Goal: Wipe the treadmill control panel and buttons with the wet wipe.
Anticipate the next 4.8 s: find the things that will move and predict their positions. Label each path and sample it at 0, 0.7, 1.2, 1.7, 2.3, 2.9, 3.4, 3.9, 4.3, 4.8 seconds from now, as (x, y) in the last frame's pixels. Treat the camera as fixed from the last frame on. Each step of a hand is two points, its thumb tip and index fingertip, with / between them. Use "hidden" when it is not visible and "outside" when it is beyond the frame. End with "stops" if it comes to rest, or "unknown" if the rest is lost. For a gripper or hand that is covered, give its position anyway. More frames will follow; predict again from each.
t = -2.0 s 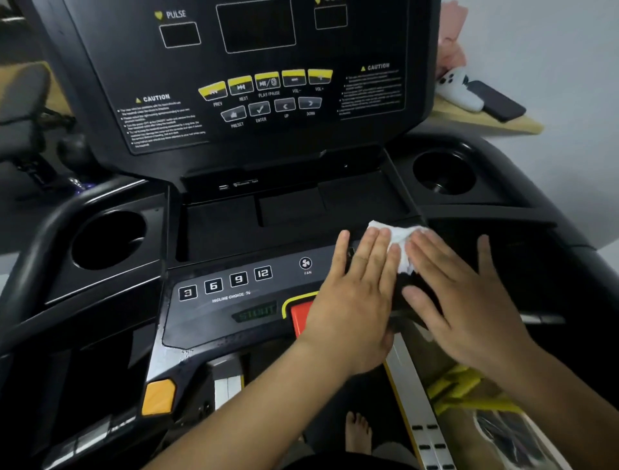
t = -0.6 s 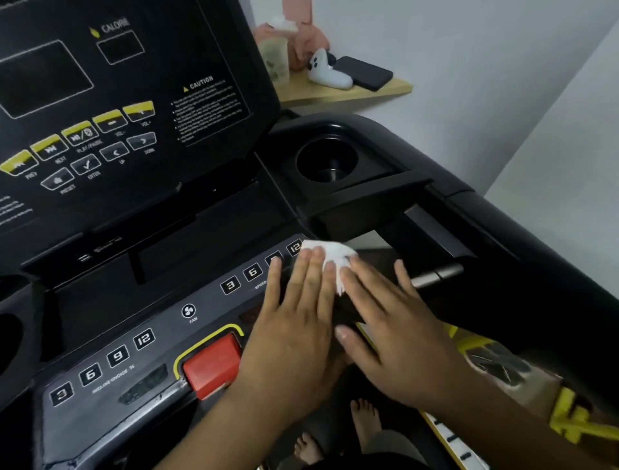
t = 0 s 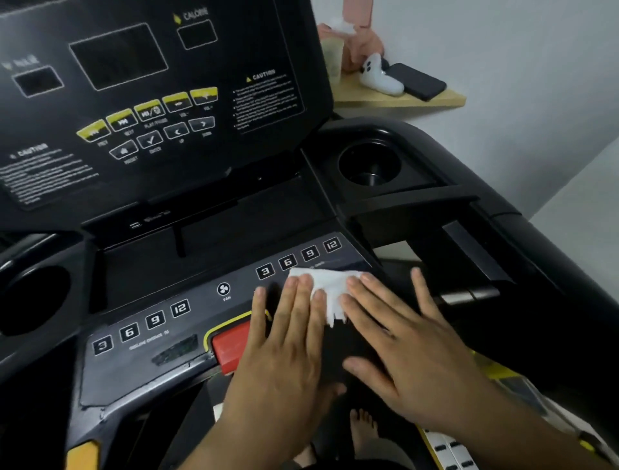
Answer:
white wet wipe: (326, 289) (184, 289) (111, 351) (89, 411) (81, 391) (147, 326) (219, 291) (288, 265) (330, 261) (378, 261)
left hand: (341, 378)/(312, 298) (227, 347)/(185, 293) (148, 414)/(112, 363) (117, 464)/(93, 421) (118, 444)/(85, 392) (188, 386)/(157, 333) (269, 359)/(202, 291) (295, 327)/(272, 263) (333, 324)/(310, 248) (390, 335)/(362, 254)
right hand: (345, 352)/(346, 296) (188, 341)/(196, 285) (121, 424)/(134, 357) outside/(120, 407) (101, 455)/(110, 385) (158, 373)/(178, 315) (233, 338)/(249, 286) (305, 304)/(317, 259) (349, 318)/(354, 270) (410, 277)/(410, 240)

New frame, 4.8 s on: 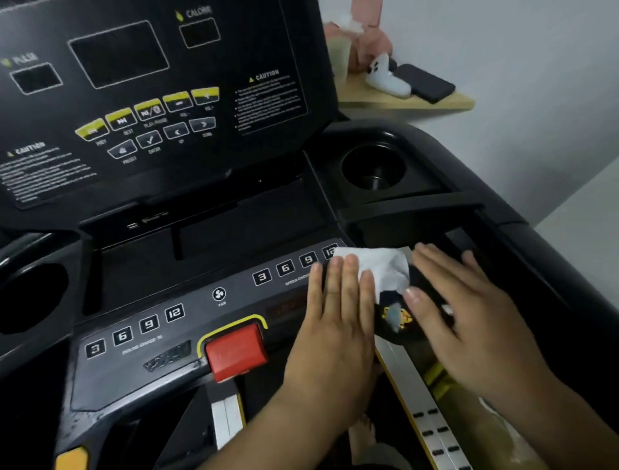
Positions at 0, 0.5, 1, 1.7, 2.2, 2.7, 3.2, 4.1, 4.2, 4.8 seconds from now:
white wet wipe: (375, 269) (369, 266) (357, 260) (360, 285) (284, 292) (125, 341) (77, 419) (144, 338) (172, 319) (304, 268)
left hand: (386, 345)/(359, 262) (382, 369)/(364, 296) (370, 356)/(363, 301) (334, 328)/(333, 298) (250, 351)/(253, 314) (113, 404)/(111, 371) outside/(72, 468) (131, 392)/(128, 355) (160, 373)/(155, 336) (304, 328)/(277, 268)
right hand: (407, 289)/(409, 248) (400, 305)/(390, 268) (373, 293)/(355, 245) (346, 361)/(349, 302) (281, 413)/(273, 311) (143, 434)/(81, 359) outside/(73, 437) (211, 447)/(155, 357) (227, 427)/(176, 338) (323, 388)/(314, 290)

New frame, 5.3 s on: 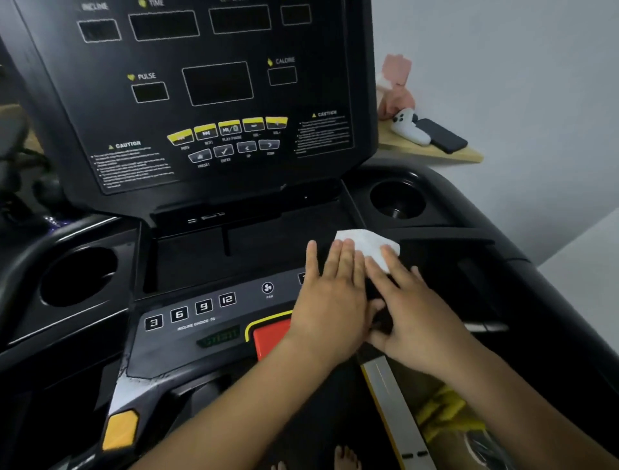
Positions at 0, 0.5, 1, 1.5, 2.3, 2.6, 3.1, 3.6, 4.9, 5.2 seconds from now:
white wet wipe: (368, 247) (408, 306) (319, 290) (129, 322) (181, 309) (196, 324) (195, 348) (211, 352) (192, 359) (164, 403)
left hand: (383, 291)/(363, 240) (406, 382)/(387, 324) (309, 358)/(298, 313) (139, 377)/(134, 357) (176, 366)/(172, 326) (182, 399)/(184, 346) (189, 396)/(189, 367) (198, 372)/(193, 359) (189, 452)/(172, 400) outside/(157, 432)
right hand: (356, 323)/(368, 245) (410, 419)/(406, 339) (341, 393)/(319, 308) (161, 393)/(100, 329) (215, 397)/(189, 323) (226, 412)/(206, 336) (212, 416)/(211, 361) (226, 368)/(228, 345) (219, 422)/(198, 365) outside/(171, 406)

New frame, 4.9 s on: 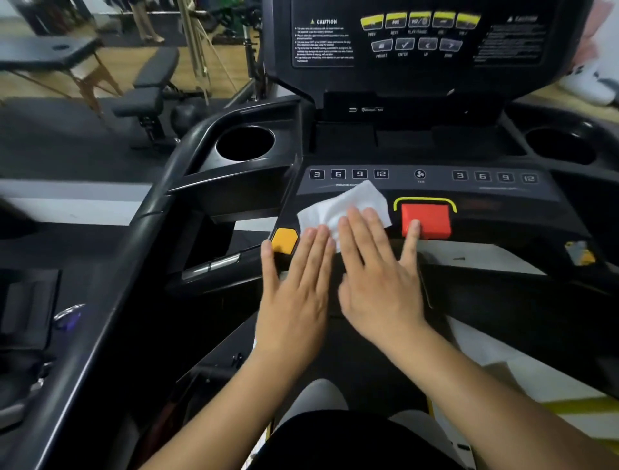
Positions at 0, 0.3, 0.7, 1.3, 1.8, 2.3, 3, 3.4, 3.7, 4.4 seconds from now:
white wet wipe: (343, 210) (313, 238) (366, 224) (441, 242) (501, 237) (527, 208) (605, 246) (523, 199) (439, 170) (346, 169)
left hand: (320, 286)/(322, 235) (305, 304)/(310, 252) (359, 284)/(361, 233) (428, 293)/(435, 241) (478, 302)/(506, 243) (502, 290)/(532, 227) (582, 318)/outside (489, 272)/(505, 222) (437, 234)/(443, 182) (351, 231)/(358, 181)
right hand: (347, 274)/(347, 217) (313, 302)/(313, 246) (359, 291)/(371, 231) (421, 305)/(434, 242) (480, 308)/(503, 245) (507, 284)/(528, 208) (568, 333)/(608, 265) (503, 271)/(524, 201) (431, 239)/(433, 171) (353, 230)/(346, 169)

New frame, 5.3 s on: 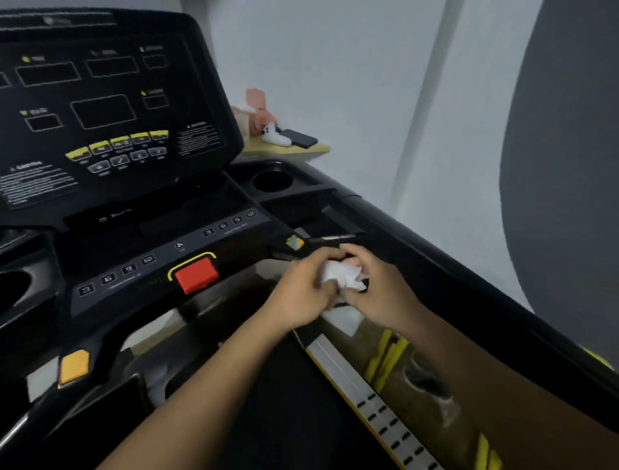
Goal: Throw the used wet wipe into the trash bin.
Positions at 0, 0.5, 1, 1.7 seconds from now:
white wet wipe: (341, 276) outside outside outside
left hand: (333, 281)/(345, 253) outside outside outside
right hand: (337, 289)/(338, 244) outside outside outside

